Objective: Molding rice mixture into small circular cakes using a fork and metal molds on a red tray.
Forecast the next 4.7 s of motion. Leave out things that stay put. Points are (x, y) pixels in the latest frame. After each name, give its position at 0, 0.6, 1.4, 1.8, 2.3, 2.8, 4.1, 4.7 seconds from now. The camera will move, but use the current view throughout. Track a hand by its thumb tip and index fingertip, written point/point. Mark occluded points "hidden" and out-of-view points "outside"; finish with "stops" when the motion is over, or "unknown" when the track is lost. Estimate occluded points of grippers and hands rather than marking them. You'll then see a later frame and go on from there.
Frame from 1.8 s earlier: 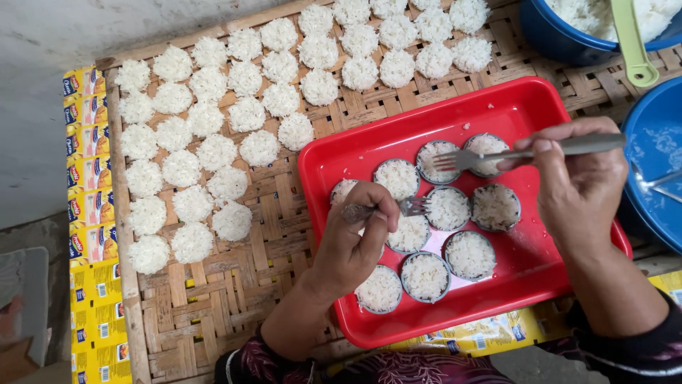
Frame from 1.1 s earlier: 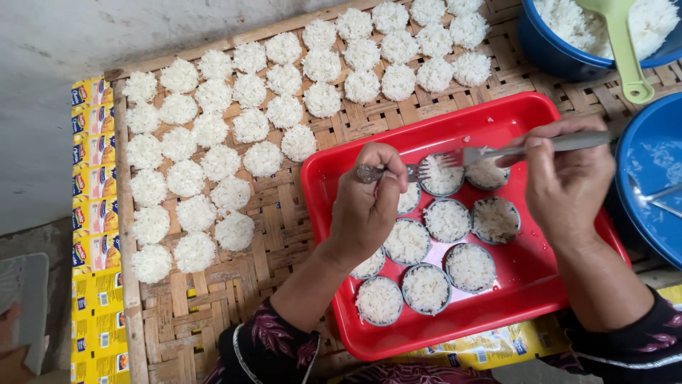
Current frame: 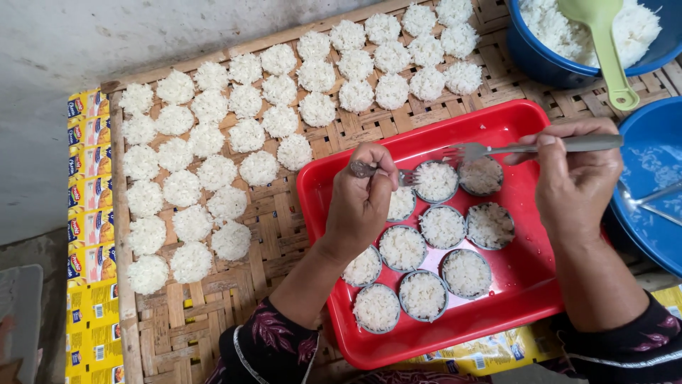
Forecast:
plain-handled metal fork: (531, 147) (521, 151) (494, 181) (338, 219) (272, 214) (272, 216) (264, 222) (270, 223)
metal fork with patterned handle: (384, 174) (399, 160) (386, 189) (332, 232) (278, 221) (279, 224) stops
metal ring mold: hidden hidden hidden hidden (336, 218) (333, 219) (509, 179) (547, 123)
left hand: (382, 180)/(393, 173) (398, 161)/(406, 156) (400, 189)/(414, 181) (367, 211)/(371, 208) (270, 214)/(285, 206) (273, 215)/(289, 211) (266, 221)/(279, 214) (277, 224)/(288, 218)
right hand: (547, 136)/(560, 130) (535, 141)/(546, 133) (490, 179)/(490, 175) (391, 255)/(396, 215) (327, 242)/(336, 200) (326, 231)/(330, 204) (511, 166)/(510, 170) (569, 125)/(575, 94)

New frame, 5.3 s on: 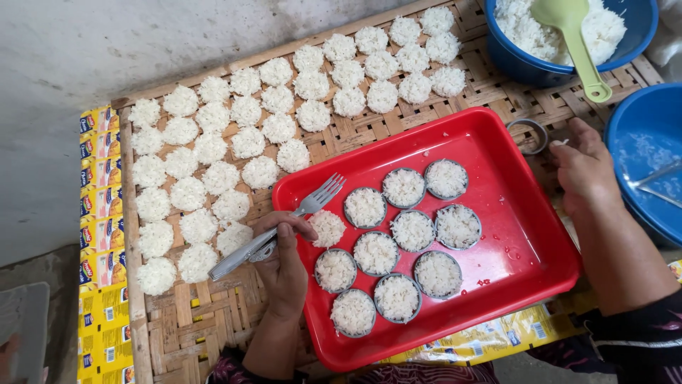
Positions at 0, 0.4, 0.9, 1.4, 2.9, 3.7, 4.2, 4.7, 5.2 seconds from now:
metal ring mold: (445, 179) (445, 179) (445, 179) (445, 179) (539, 140) (556, 160) stops
metal ring mold: (404, 188) (404, 188) (404, 188) (404, 188) (404, 188) (424, 188) (423, 187) (578, 147) (562, 169)
right hand: (556, 146)/(565, 122) (545, 154)/(555, 132) (587, 145)/(582, 135) (541, 201)/(540, 180) (556, 127)/(563, 126) (408, 203)/(418, 173) (407, 205)/(417, 171) (577, 132)/(574, 128) (566, 157)/(567, 145)

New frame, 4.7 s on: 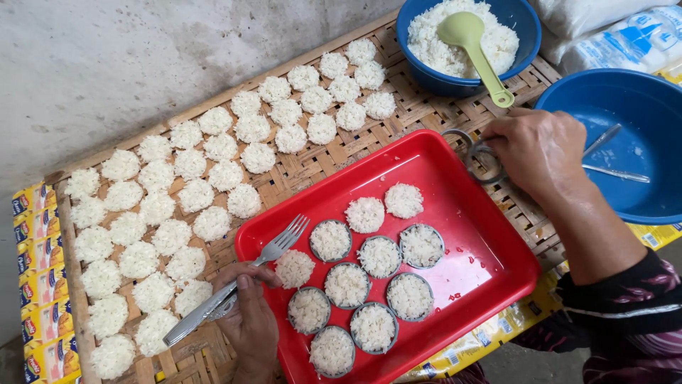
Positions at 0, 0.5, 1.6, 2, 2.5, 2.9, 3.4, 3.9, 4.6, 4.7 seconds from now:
metal ring mold: (493, 155) (487, 174) (487, 180) (487, 180) (487, 180) hidden hidden hidden hidden hidden
metal ring mold: (421, 246) (421, 246) (424, 253) (431, 259) (487, 173) (488, 168) (503, 180) stops
right hand: (497, 137)/(494, 134) (492, 161)/(491, 150) (431, 250)/(433, 234) (427, 250)/(431, 236) (493, 147)/(493, 146) (513, 155)/(487, 143) (499, 200)/(496, 185) (508, 193)/(505, 195) (417, 242)/(405, 233) (413, 250)/(399, 240)

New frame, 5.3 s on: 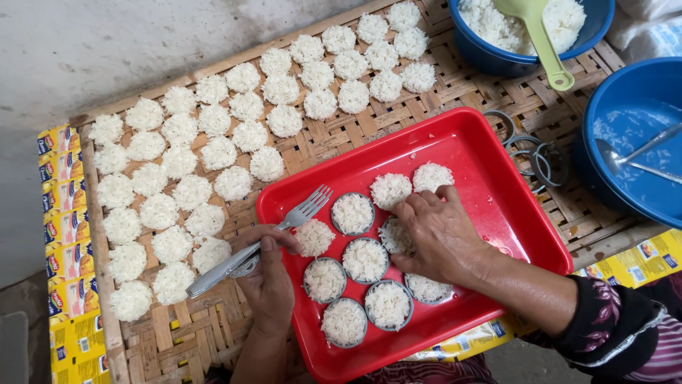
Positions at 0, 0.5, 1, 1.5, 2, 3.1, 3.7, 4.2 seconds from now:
metal ring mold: (400, 236) (403, 241) (411, 237) (528, 148) (531, 153) (531, 153) (531, 153) hidden
metal ring mold: (353, 213) (353, 213) (353, 213) (353, 213) (353, 213) (354, 218) (427, 175) (532, 147)
right hand: (401, 260)/(397, 209) (403, 262)/(392, 217) (419, 229)/(409, 218) (546, 131)/(546, 140) (393, 258)/(382, 234) (377, 228)/(343, 205) (432, 147)/(437, 146) (562, 135)/(562, 147)

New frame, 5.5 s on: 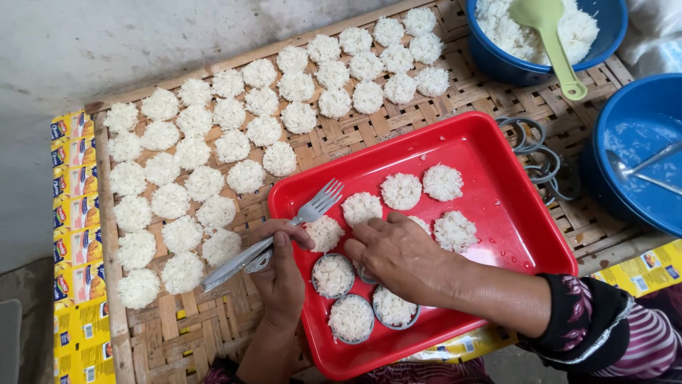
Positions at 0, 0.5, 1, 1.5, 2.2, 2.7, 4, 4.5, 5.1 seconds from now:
metal ring mold: (371, 262) (478, 196) (544, 162) (549, 158) (549, 158) hidden hidden hidden hidden
metal ring mold: (439, 279) (439, 279) (439, 279) (436, 279) (458, 291) (554, 136) hidden hidden hidden
metal ring mold: (395, 306) (395, 306) (395, 306) (395, 306) (395, 306) (395, 306) (395, 307) (424, 301) (546, 145)
right hand: (361, 259)/(363, 252) (493, 165)/(492, 165) (559, 142)/(548, 143) (449, 281)/(413, 260) (464, 280)/(448, 269) (583, 111)/(573, 117) (390, 301)/(377, 294) (425, 283)/(416, 278) (566, 133)/(554, 130)

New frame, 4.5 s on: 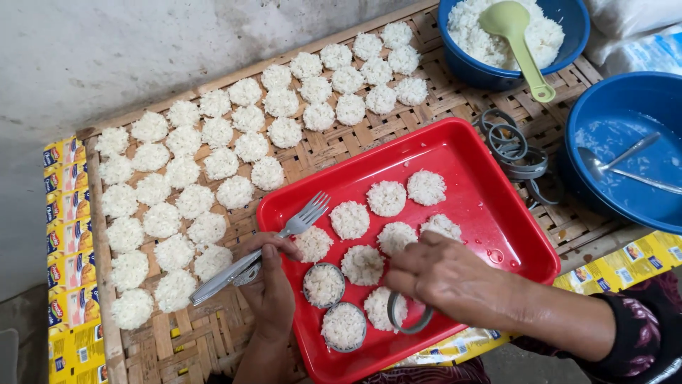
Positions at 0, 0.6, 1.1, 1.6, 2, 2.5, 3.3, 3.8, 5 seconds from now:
metal ring mold: (410, 309) (523, 149) (501, 162) (501, 162) (501, 162) hidden hidden hidden hidden
metal ring mold: (324, 285) (324, 285) (324, 285) (319, 290) (316, 294) (452, 187) (507, 145) (507, 145) hidden
metal ring mold: (344, 326) (344, 326) (344, 326) (344, 326) (344, 326) (344, 326) (344, 326) (340, 327) (530, 132)
left hand: (268, 247)/(279, 242) (270, 247)/(280, 241) (257, 247)/(277, 246) (254, 249)/(278, 250) (256, 249)/(276, 247) (262, 248)/(274, 242) (262, 244)/(275, 240) stops
right hand: (412, 291)/(403, 286) (541, 136)/(531, 134) (342, 294)/(332, 279) (318, 277)/(307, 281) (302, 297)/(313, 296) (465, 158)/(460, 153) (421, 232)/(416, 229) (338, 332)/(329, 326) (557, 112)/(548, 114)

